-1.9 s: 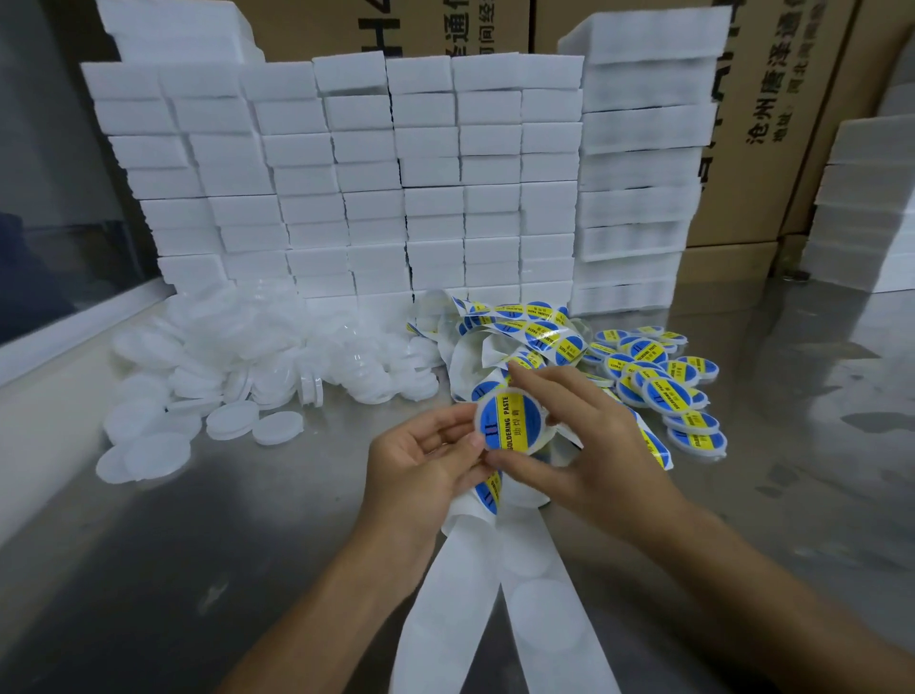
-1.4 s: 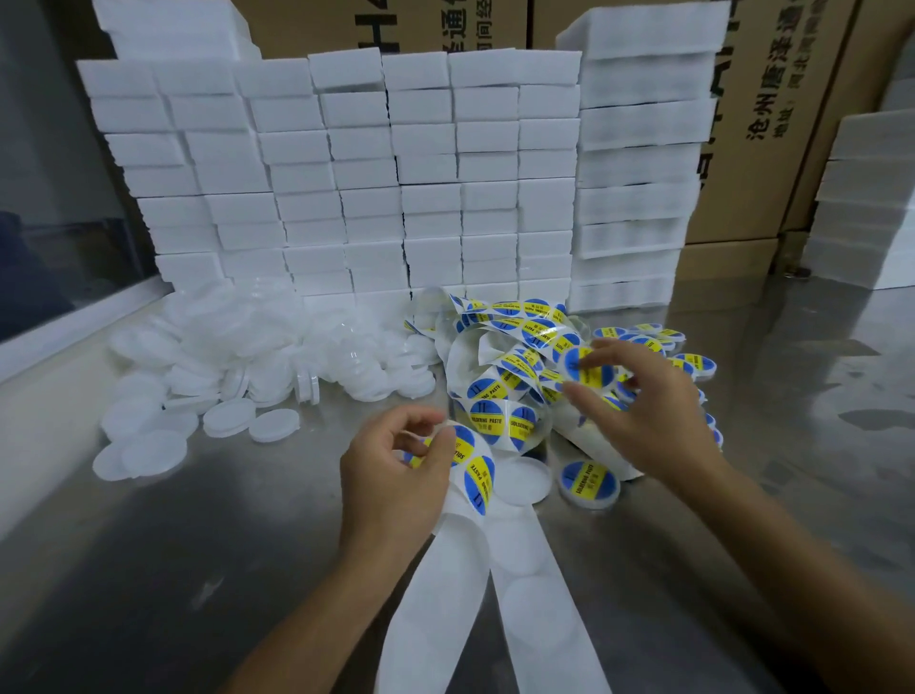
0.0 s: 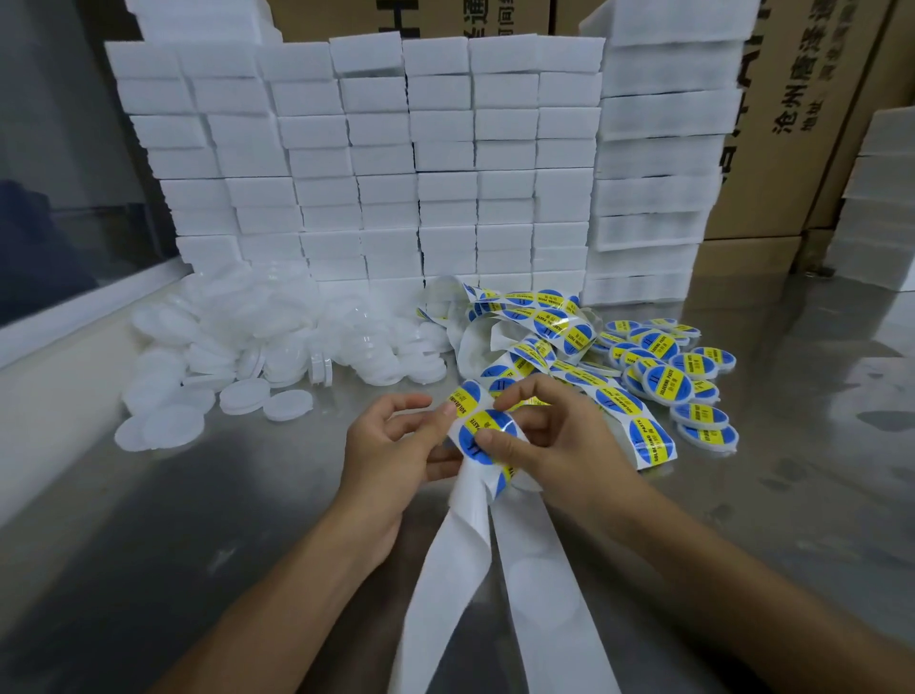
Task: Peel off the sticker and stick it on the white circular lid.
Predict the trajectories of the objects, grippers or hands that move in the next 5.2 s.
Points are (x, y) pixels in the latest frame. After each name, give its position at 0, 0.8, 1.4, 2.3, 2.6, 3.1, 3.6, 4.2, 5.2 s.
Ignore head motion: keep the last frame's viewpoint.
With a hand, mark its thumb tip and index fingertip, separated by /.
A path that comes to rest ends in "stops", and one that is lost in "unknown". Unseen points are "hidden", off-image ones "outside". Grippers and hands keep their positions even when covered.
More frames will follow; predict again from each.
sticker backing strip: (476, 465) (476, 445) (487, 464) (468, 459) (469, 445) (446, 445) (481, 488) stops
round blue-yellow sticker: (486, 435) (511, 384) (509, 420) (486, 446) (483, 436) (510, 369) (531, 345) (537, 343) (524, 333)
white round lid: (287, 405) (287, 405) (287, 405) (287, 405) (287, 405) (287, 405) (289, 399) (326, 411) (474, 405)
round blue-yellow sticker: (466, 399) (473, 395) (478, 392) (463, 395) (455, 390) (449, 421) (483, 473) stops
left hand: (454, 405)/(434, 404) (465, 436)/(490, 420) (516, 434)/(511, 449) (470, 403)/(488, 427) (452, 401)/(476, 412) (429, 393)/(433, 436) (332, 419)/(302, 386) (346, 407)/(317, 389) (469, 418)/(439, 373)
right hand: (476, 433)/(493, 412) (505, 409)/(517, 344) (511, 402)/(520, 395) (493, 423)/(488, 416) (503, 412)/(500, 410) (536, 373)/(536, 376) (563, 353)/(549, 349) (560, 360)/(554, 348) (498, 406)/(538, 349)

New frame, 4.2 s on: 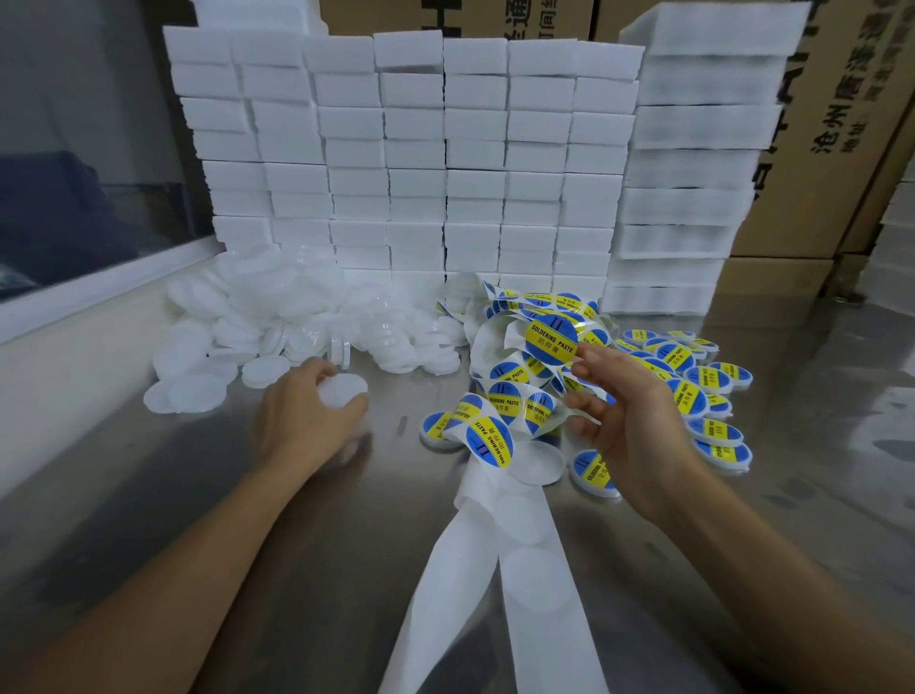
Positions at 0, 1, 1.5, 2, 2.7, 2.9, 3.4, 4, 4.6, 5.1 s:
round blue-yellow sticker: (552, 339) (539, 328) (539, 333) (539, 352) (492, 392) (488, 393) (497, 395) (493, 387) (497, 391) (513, 420)
white round lid: (342, 391) (485, 391) (487, 390) (476, 390) (486, 394) (486, 394) (495, 395) (490, 387) (494, 391) (512, 419)
left hand: (361, 389)/(334, 369) (480, 406)/(454, 360) (464, 408)/(465, 382) (457, 407)/(458, 392) (467, 406)/(469, 394) (466, 402)/(468, 394) (483, 413)/(474, 400) (498, 413)/(491, 368) (501, 412)/(512, 377) (512, 429)/(524, 396)
right hand: (573, 358)/(568, 346) (508, 397)/(552, 345) (514, 393)/(553, 343) (560, 359)/(553, 364) (514, 390)/(513, 390) (512, 392)/(512, 390) (519, 392)/(520, 393) (501, 393)/(504, 368) (500, 394)/(505, 385) (507, 388)/(546, 416)

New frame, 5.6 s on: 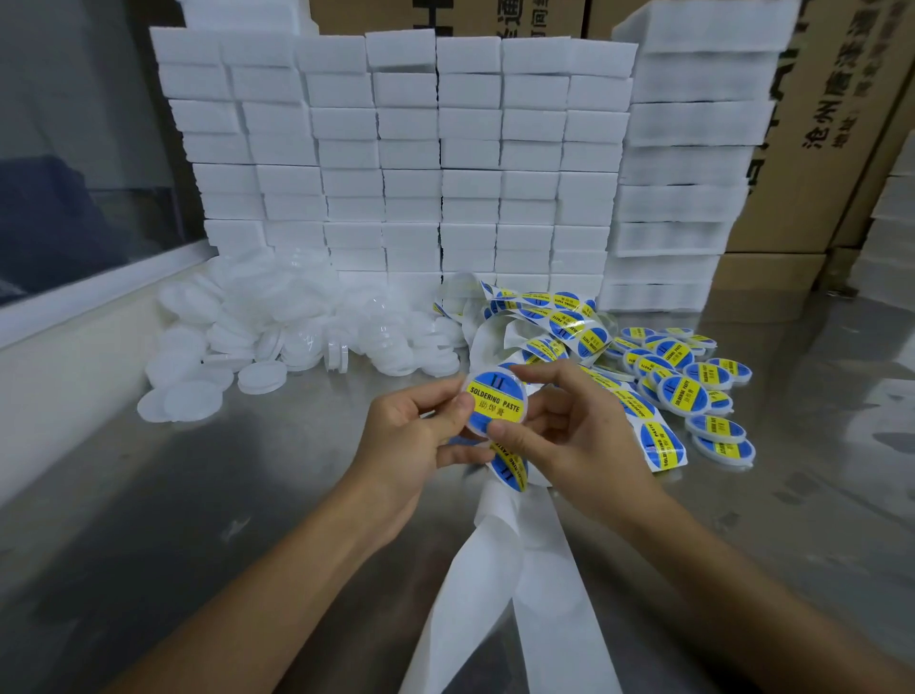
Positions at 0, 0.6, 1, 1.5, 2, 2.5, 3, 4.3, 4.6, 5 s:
sticker backing strip: (505, 477) (505, 477) (505, 477) (506, 472) (484, 432) (482, 427) (484, 425) (474, 422) (459, 444) (459, 444)
round blue-yellow sticker: (495, 401) (504, 405) (515, 398) (690, 383) (674, 381) (686, 390) (714, 408) stops
white round lid: (495, 401) (504, 405) (515, 398) (690, 383) (674, 381) (686, 390) (714, 408) stops
round blue-yellow sticker: (509, 468) (509, 468) (509, 468) (512, 474) (486, 405) (491, 397) (501, 399) (559, 385) (562, 371) (561, 353)
left hand: (470, 396)/(490, 389) (480, 408)/(491, 403) (486, 392)/(494, 417) (495, 435)/(465, 428) (495, 441)/(477, 389) (468, 410)/(471, 381) (481, 420)/(480, 385) (473, 411)/(459, 387) (320, 372)/(312, 374) (251, 405)/(211, 400)
right hand: (488, 428)/(506, 379) (496, 418)/(511, 371) (493, 430)/(504, 383) (656, 379)/(677, 378) (664, 394)/(665, 380) (603, 371)/(599, 363) (519, 414)/(513, 404) (584, 389)/(577, 403) (587, 374)/(579, 372) (578, 375)/(581, 359)

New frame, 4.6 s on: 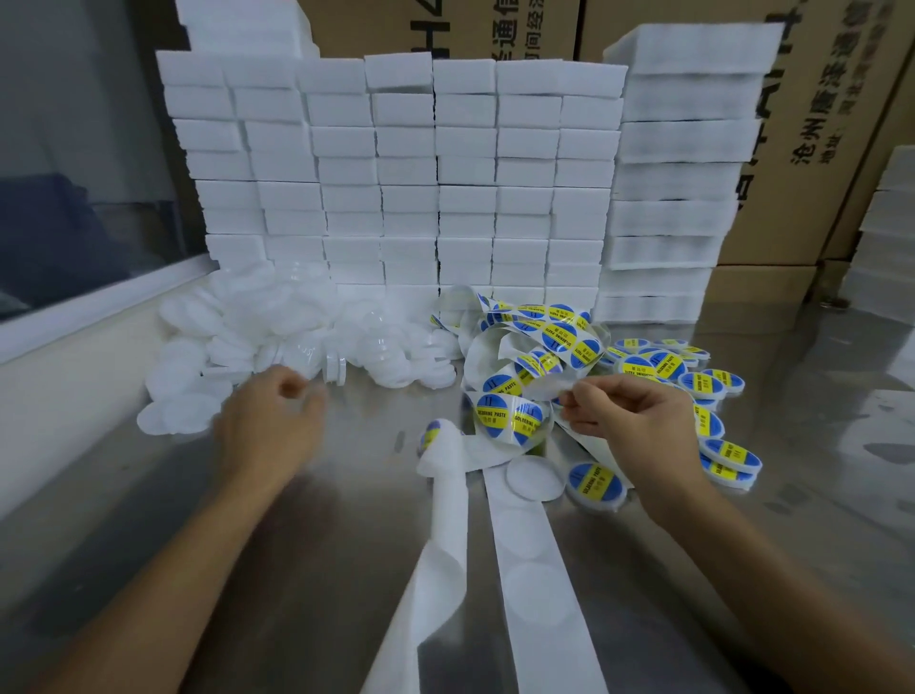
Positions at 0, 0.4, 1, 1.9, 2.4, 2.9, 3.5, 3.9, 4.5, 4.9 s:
round blue-yellow sticker: (552, 385) (551, 369) (554, 371) (528, 356) (535, 360) (561, 352) (503, 400) (497, 404) (498, 409) (504, 411)
white round lid: (190, 414) (197, 409) (266, 424) (481, 408) (494, 404) (479, 397) (482, 398) (490, 402) (493, 407) (500, 409)
left hand: (318, 385)/(310, 387) (250, 417)/(209, 413) (283, 427)/(255, 413) (483, 439)/(477, 404) (478, 411)/(464, 387) (459, 416)/(462, 401) (463, 414)/(455, 400) (471, 420)/(467, 406) (482, 421)/(470, 404) (505, 436)/(489, 410)
right hand: (579, 387)/(571, 385) (570, 388)/(573, 372) (572, 384)/(582, 364) (510, 409)/(540, 375) (522, 407)/(547, 371) (579, 363)/(577, 361) (528, 401)/(528, 403) (525, 406)/(524, 406) (520, 410)/(524, 411) (517, 405)/(522, 402)

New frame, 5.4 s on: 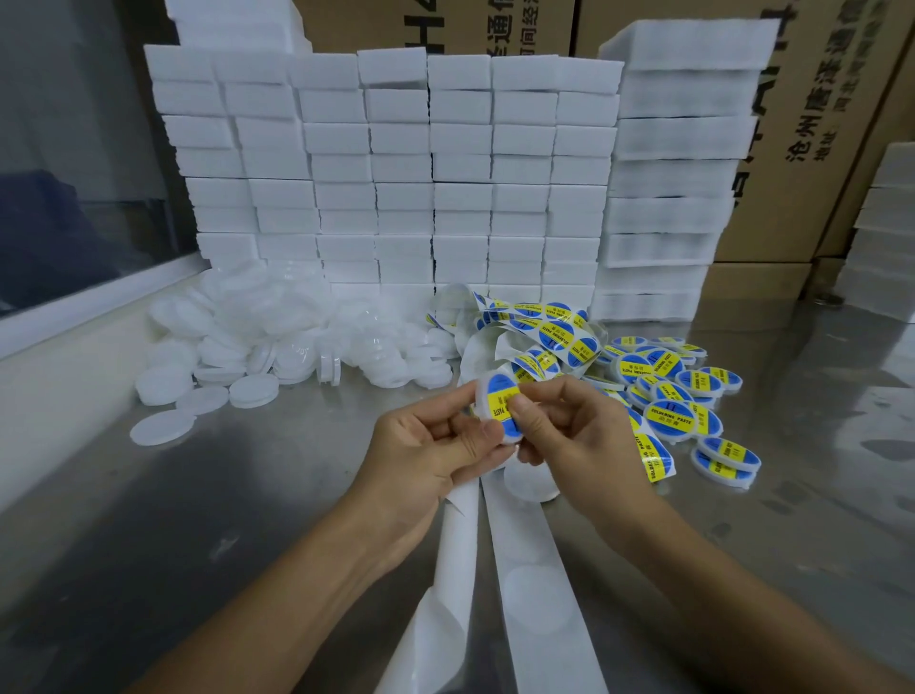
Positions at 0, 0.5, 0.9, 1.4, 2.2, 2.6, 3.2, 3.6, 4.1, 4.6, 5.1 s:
sticker backing strip: (462, 497) (462, 497) (462, 497) (462, 497) (462, 497) (462, 497) (459, 470) (470, 450) (484, 452) stops
round blue-yellow sticker: (502, 405) (516, 419) (526, 440) (497, 422) (512, 425) (622, 378) (681, 405) (705, 429) stops
white round lid: (500, 405) (516, 419) (526, 440) (497, 422) (512, 425) (622, 378) (681, 405) (705, 429) stops
round blue-yellow sticker: hidden hidden hidden hidden hidden hidden (443, 471) (457, 440) (497, 413) stops
left hand: (503, 433)/(505, 380) (510, 434)/(515, 391) (502, 444)/(511, 407) (463, 412)/(479, 399) (482, 420)/(478, 407) (452, 412)/(442, 408) (461, 443)/(437, 424) (481, 433)/(449, 412) (489, 441)/(470, 384) (484, 429)/(462, 401) (484, 431)/(467, 400)
right hand: (514, 400)/(514, 402) (519, 389)/(526, 421) (521, 392)/(556, 435) (488, 436)/(505, 406) (475, 452)/(489, 396) (594, 394)/(608, 374) (656, 411)/(670, 408) (575, 392)/(577, 376) (486, 437)/(493, 393) (493, 431)/(499, 434) (490, 433)/(494, 428)

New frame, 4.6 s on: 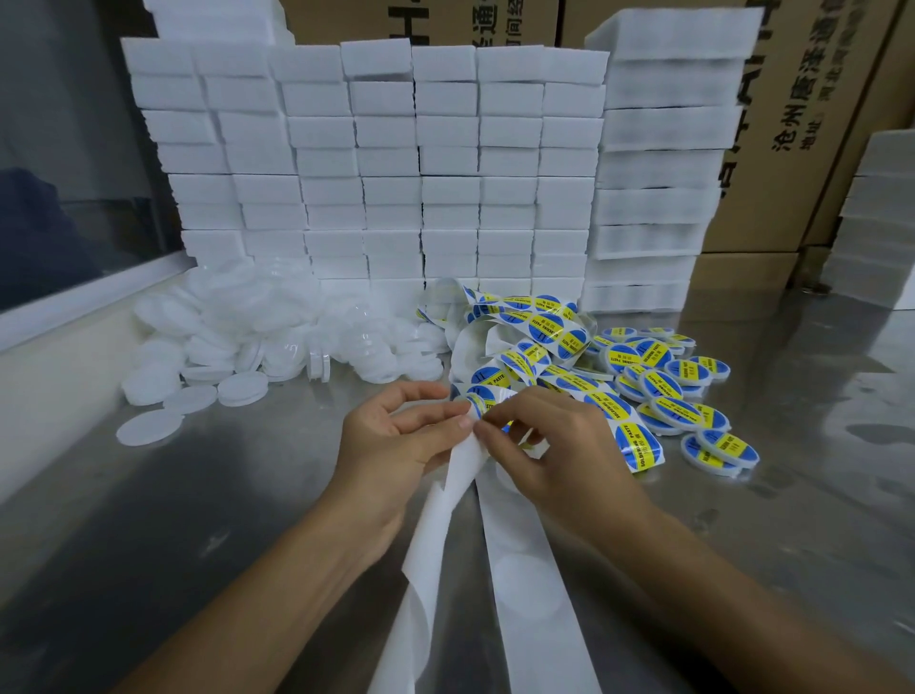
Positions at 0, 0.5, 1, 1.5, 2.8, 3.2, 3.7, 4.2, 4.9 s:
sticker backing strip: (467, 444) (464, 441) (468, 442) (472, 429) (436, 465) stops
round blue-yellow sticker: (482, 402) (484, 402) (481, 403) (496, 404) (532, 360) (532, 362) (518, 364) (501, 359) (498, 367)
white round lid: (149, 426) (149, 426) (149, 426) (149, 426) hidden (294, 417) (434, 381) (471, 398) (459, 393)
left hand: (472, 421)/(450, 393) (472, 423)/(455, 392) (466, 431)/(456, 398) (458, 432)/(453, 399) (214, 436)/(204, 454) (279, 430)/(281, 437) (399, 377)/(408, 382) (434, 392)/(441, 392) (442, 406)/(434, 394)
right hand: (481, 423)/(488, 426) (478, 425)/(482, 420) (490, 421)/(487, 422) (511, 404)/(510, 413) (563, 373)/(559, 365) (551, 376)/(555, 363) (534, 380)/(537, 379) (499, 402)/(519, 383) (520, 378)/(511, 389)

